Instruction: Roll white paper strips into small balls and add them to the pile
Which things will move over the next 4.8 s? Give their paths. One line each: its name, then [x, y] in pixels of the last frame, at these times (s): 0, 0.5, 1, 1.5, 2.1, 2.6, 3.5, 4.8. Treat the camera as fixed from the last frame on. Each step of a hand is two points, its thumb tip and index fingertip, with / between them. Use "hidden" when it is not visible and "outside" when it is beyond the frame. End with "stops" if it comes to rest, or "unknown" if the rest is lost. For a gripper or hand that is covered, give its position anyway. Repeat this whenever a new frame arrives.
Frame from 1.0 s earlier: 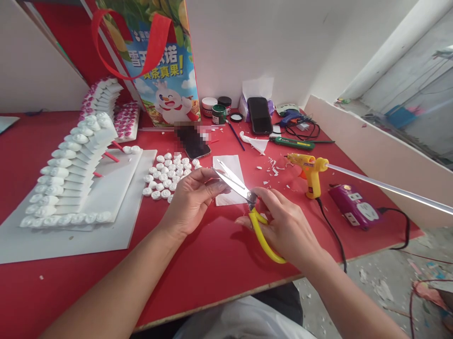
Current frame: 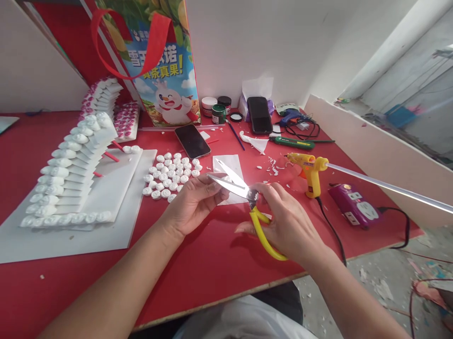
scissors with yellow and red handles: [255, 202] [257, 204] [271, 188] [267, 194] [255, 200] [254, 200] [267, 187] [272, 204]
left hand: [226, 186]/[224, 178] [226, 182]/[225, 179] [228, 183]/[225, 176] [221, 178]/[221, 172] [222, 181]/[222, 180] [223, 182]/[222, 184] [225, 182]/[223, 174] [226, 187]/[229, 174]
right hand: [235, 227]/[252, 194] [245, 208]/[256, 200] [272, 192]/[279, 193] [249, 206]/[263, 184] [240, 219]/[251, 191] [242, 215]/[251, 192] [265, 197]/[275, 186] [232, 156]/[230, 177]

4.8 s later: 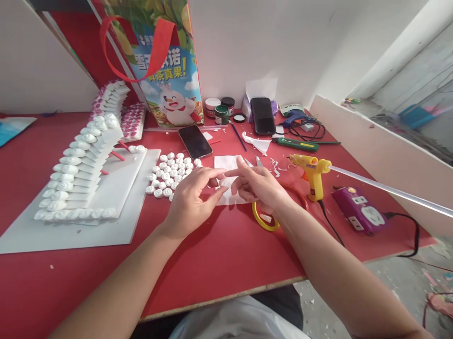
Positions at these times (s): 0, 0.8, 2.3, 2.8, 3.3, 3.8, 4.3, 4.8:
small rolled white paper ball: [226, 182] [158, 203] stops
white tissue paper strip: [229, 174] [229, 174] [306, 133] [310, 133] [261, 146] [205, 178] [219, 208] [216, 204]
left hand: [225, 187]/[228, 175] [162, 204]/[162, 203] [266, 229]/[262, 236] [258, 221]/[264, 221] [237, 163]/[243, 171] [209, 168]/[225, 165] [228, 197]/[244, 207] [224, 196]/[242, 205]
right hand: [231, 157]/[230, 178] [239, 171]/[236, 174] [309, 137]/[310, 140] [316, 135]/[318, 138] [261, 164]/[256, 164] [223, 167]/[221, 171] [238, 153]/[238, 161] [293, 129]/[286, 125]

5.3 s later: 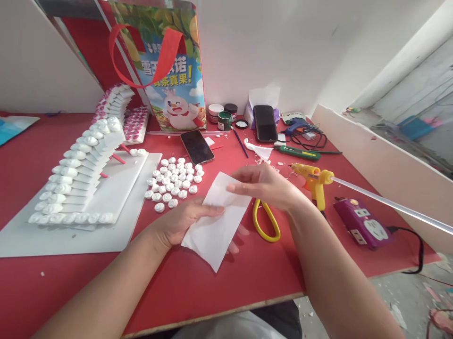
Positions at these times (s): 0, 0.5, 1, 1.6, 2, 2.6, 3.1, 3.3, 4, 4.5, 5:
white tissue paper strip: [217, 220] [219, 203] [222, 219] [227, 200] [229, 198] [238, 202] [237, 199] [236, 194] stops
left hand: [226, 208]/[242, 216] [220, 192]/[227, 195] [221, 187]/[226, 190] [209, 177]/[210, 182] [205, 180]/[206, 175] [204, 176]/[212, 176] [211, 179]/[210, 177] [210, 179]/[208, 175] [208, 176]/[213, 176] [213, 189]/[213, 186] [213, 188]/[215, 182]
right hand: [227, 183]/[234, 189] [232, 184]/[234, 185] [225, 189]/[227, 184] [227, 186]/[232, 183] [224, 184]/[222, 178] [238, 183]/[228, 186] [224, 187]/[224, 182] [229, 181]/[221, 172] [238, 182]/[226, 184] [240, 179]/[228, 174] [231, 189]/[221, 184]

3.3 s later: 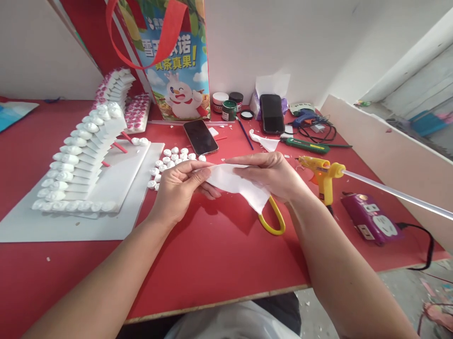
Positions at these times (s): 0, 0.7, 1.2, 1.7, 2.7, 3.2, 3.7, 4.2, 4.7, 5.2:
white tissue paper strip: [242, 186] [243, 187] [245, 185] [241, 187] [254, 203] [259, 211] [255, 207] [257, 205] [266, 193] [267, 202]
left hand: [215, 169]/[213, 166] [214, 166]/[218, 166] [218, 180]/[217, 177] [219, 179]/[220, 174] [228, 196]/[230, 194] [227, 197]/[238, 180] [227, 195]/[229, 193] [222, 180]/[219, 186] [222, 174]/[210, 197] [222, 185]/[235, 179]
right hand: [235, 172]/[227, 163] [245, 174]/[232, 176] [247, 170]/[234, 165] [237, 180]/[227, 176] [252, 157]/[262, 163] [247, 156]/[257, 157] [224, 171]/[229, 182] [221, 194]/[233, 201] [237, 172]/[238, 178] [230, 182]/[236, 192]

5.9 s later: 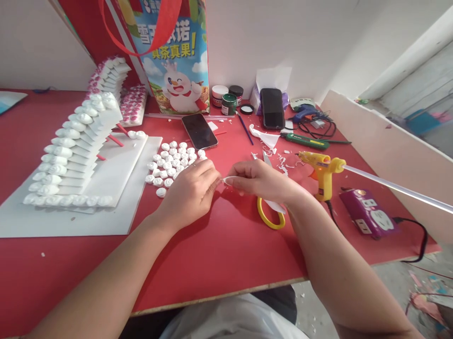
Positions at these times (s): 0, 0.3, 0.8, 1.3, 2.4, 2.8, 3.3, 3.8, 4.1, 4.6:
white tissue paper strip: [263, 196] [233, 178] [228, 180] [264, 198] [249, 216] [238, 205] [240, 199] [242, 198] [244, 203] [233, 195]
left hand: [218, 178]/[220, 188] [219, 178]/[217, 189] [215, 182]/[207, 188] [219, 177]/[223, 182] [213, 170]/[205, 187] [212, 173]/[219, 172] [220, 174]/[228, 165] [218, 171]/[223, 178] [218, 170]/[227, 173] [213, 166]/[223, 166]
right hand: [225, 182]/[233, 190] [226, 180]/[228, 187] [223, 182]/[221, 185] [224, 179]/[233, 178] [220, 172]/[226, 181] [221, 169]/[223, 178] [224, 166]/[228, 175] [222, 167]/[223, 174] [221, 166]/[222, 173] [221, 160]/[223, 169]

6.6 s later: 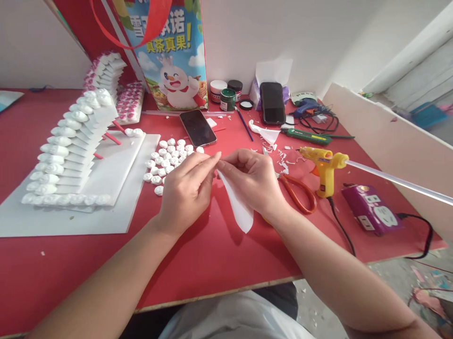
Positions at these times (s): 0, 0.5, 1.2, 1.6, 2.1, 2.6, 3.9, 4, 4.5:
white tissue paper strip: [239, 204] [234, 204] [246, 193] [239, 194] [233, 169] [243, 181] [237, 200] [239, 200] [241, 197]
left hand: [213, 167]/[227, 156] [215, 165]/[227, 163] [211, 164]/[221, 165] [215, 166]/[221, 163] [213, 164]/[217, 162] [215, 168]/[221, 168] [213, 164]/[222, 160] [214, 165]/[225, 158] [217, 166]/[228, 166]
right hand: [217, 162]/[222, 172] [219, 167]/[217, 172] [216, 165]/[217, 176] [216, 167]/[221, 174] [215, 176]/[219, 174] [225, 157]/[221, 176] [214, 164]/[220, 178] stops

